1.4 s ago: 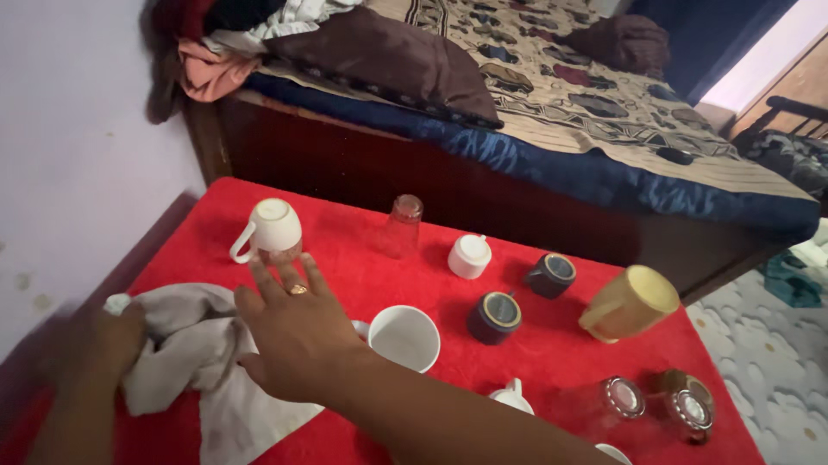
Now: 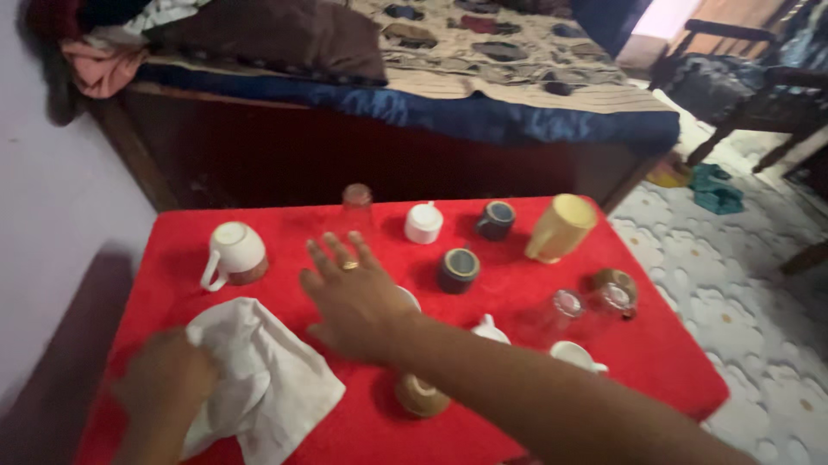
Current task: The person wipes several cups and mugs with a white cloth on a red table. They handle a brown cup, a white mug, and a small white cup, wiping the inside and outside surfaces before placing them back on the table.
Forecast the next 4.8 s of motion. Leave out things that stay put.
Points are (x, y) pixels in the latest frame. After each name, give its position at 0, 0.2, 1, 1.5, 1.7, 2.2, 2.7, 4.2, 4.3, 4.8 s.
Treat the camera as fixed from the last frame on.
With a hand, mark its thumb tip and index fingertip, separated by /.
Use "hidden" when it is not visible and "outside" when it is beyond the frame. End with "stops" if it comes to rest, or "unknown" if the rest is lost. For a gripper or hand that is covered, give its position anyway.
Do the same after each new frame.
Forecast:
white cloth: (259, 377) (286, 396) (365, 435) (349, 418) (345, 421) (355, 385) (359, 390) (520, 429) outside (485, 423)
brown ceramic cup: (422, 394) (422, 394) (422, 394) (422, 394) (422, 394) (422, 394) (428, 388) (619, 412) (625, 414) (607, 399)
left hand: (205, 349)/(182, 346) (300, 309)/(286, 318) (396, 399)/(368, 356) (363, 372)/(342, 340) (351, 367)/(334, 336) (340, 300)/(312, 276) (367, 311)/(338, 285) (568, 462)/(569, 399) outside/(577, 402) (592, 459)/(576, 405)
right hand: (314, 331)/(309, 269) (451, 340)/(437, 273) (475, 399)/(469, 360) (389, 364)/(407, 336) (394, 369)/(411, 342) (396, 400)/(431, 337) (424, 426)/(429, 365) (594, 381)/(536, 361) (599, 425)/(544, 346) (624, 411)/(534, 400)

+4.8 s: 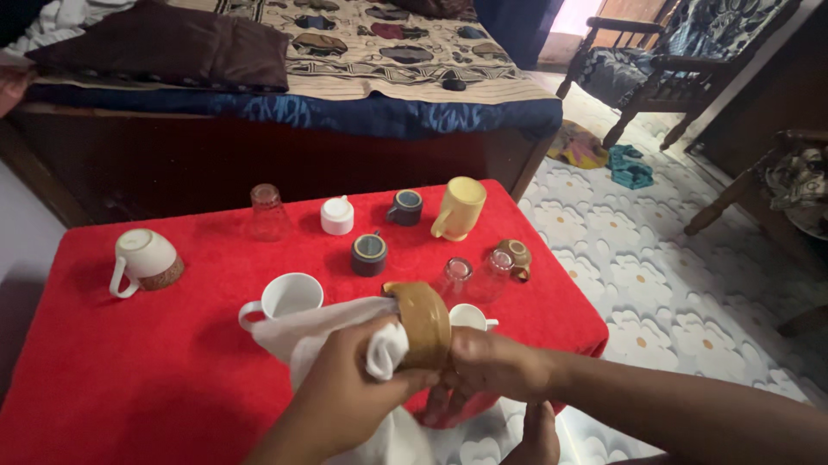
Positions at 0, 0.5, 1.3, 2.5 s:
white cloth: (349, 368) (372, 384) (373, 332) (416, 401)
brown ceramic cup: (422, 325) (436, 335) (446, 344) (454, 351)
left hand: (434, 382)/(428, 344) (410, 361)/(407, 334) (425, 372)/(429, 355) (434, 372)/(440, 348)
right hand: (456, 339)/(407, 350) (445, 332)/(412, 312) (446, 305)/(419, 326) (447, 304)/(424, 334)

